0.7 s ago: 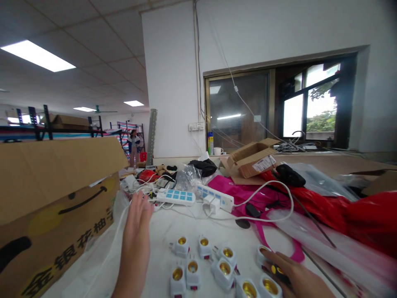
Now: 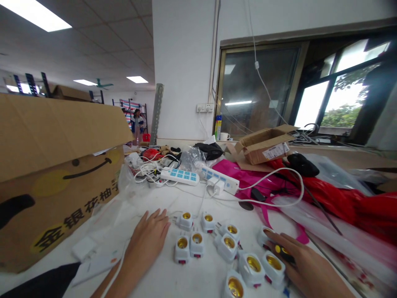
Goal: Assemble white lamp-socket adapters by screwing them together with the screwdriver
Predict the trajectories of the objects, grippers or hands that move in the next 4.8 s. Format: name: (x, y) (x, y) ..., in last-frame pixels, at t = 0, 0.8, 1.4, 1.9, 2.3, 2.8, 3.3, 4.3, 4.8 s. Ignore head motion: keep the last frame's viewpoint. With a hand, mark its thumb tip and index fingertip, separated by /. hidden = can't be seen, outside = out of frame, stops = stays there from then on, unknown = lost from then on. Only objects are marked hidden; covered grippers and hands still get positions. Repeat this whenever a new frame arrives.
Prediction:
yellow and black screwdriver: (283, 253) (284, 252) (289, 251) (296, 264) (289, 261) (287, 258) (289, 261) stops
white lamp-socket adapter: (228, 246) (228, 246) (232, 248) (236, 252) stops
white lamp-socket adapter: (231, 233) (231, 233) (235, 234) (243, 235) (241, 230) stops
white lamp-socket adapter: (273, 267) (273, 267) (273, 267) (273, 267) (264, 253) (265, 250) (266, 252) (267, 255) (268, 256)
left hand: (167, 223)/(171, 222) (179, 223)/(183, 215) (246, 246)/(240, 228) (245, 239)/(250, 228) (251, 236)/(252, 224) (265, 294)/(269, 267) (258, 284)/(268, 268) outside/(249, 268) (259, 297)/(251, 262)
right hand: (278, 256)/(262, 235) (273, 247)/(261, 230) (272, 244)/(261, 231) (276, 277)/(265, 257) (268, 259)/(259, 248) (269, 255)/(262, 248) (272, 260)/(265, 257) (282, 267)/(265, 258) (290, 272)/(266, 263)

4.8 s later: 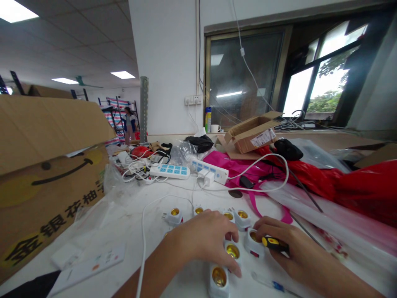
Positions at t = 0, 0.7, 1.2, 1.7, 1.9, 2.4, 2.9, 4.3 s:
yellow and black screwdriver: (274, 243) (274, 243) (270, 242) (266, 237) (264, 238) (267, 241) (272, 237) (222, 241)
white lamp-socket adapter: (174, 216) (174, 216) (174, 216) (174, 216) (174, 216) (174, 216) hidden (183, 199)
white lamp-socket adapter: (213, 241) (213, 241) (213, 241) (213, 241) (213, 241) (213, 241) (213, 241) (200, 237)
white lamp-socket adapter: (228, 216) (228, 216) (228, 217) (229, 218) (228, 218) stops
white lamp-socket adapter: (232, 253) (236, 252) (235, 244) stops
left hand: (243, 281)/(237, 248) (223, 247)/(243, 263) (245, 260)/(239, 237) (242, 233)/(235, 223) (247, 240)/(236, 225) (247, 267)/(237, 226) (218, 237)/(212, 210) (191, 204)/(194, 193)
right hand: (273, 252)/(251, 247) (255, 242)/(249, 236) (257, 239)/(247, 237) (249, 230)/(243, 221) (247, 233)/(241, 214) (249, 239)/(245, 216) (252, 230)/(249, 213) (210, 243)/(205, 221)

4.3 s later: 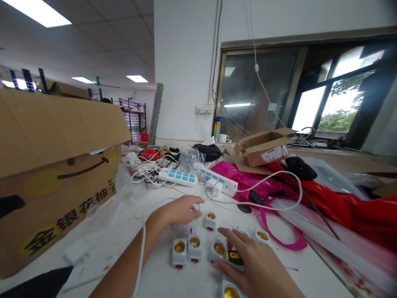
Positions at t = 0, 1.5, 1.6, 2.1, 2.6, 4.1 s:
yellow and black screwdriver: (234, 257) (216, 228) (216, 228) (220, 229) (219, 230) (188, 245)
white power cable: (142, 251) (211, 253) (209, 253) (214, 256) (212, 257) (206, 265)
white lamp-socket adapter: (194, 208) (185, 221) (185, 223) (178, 222) stops
white lamp-socket adapter: (179, 252) (179, 252) (179, 252) (179, 252) (175, 251) (165, 250)
white lamp-socket adapter: (195, 247) (195, 247) (195, 247) (195, 247) (195, 247) (187, 256)
white lamp-socket adapter: (218, 251) (211, 244) (213, 243) (213, 241) (212, 240) hidden
left hand: (202, 214)/(204, 203) (189, 231)/(192, 224) (186, 232)/(192, 225) (170, 223)/(183, 228) (167, 260)/(193, 258) (176, 227)/(157, 241)
right hand: (221, 259)/(216, 234) (211, 245)/(210, 217) (211, 242)/(211, 218) (213, 242)/(214, 221) (215, 246)/(211, 224) (183, 261)/(187, 245)

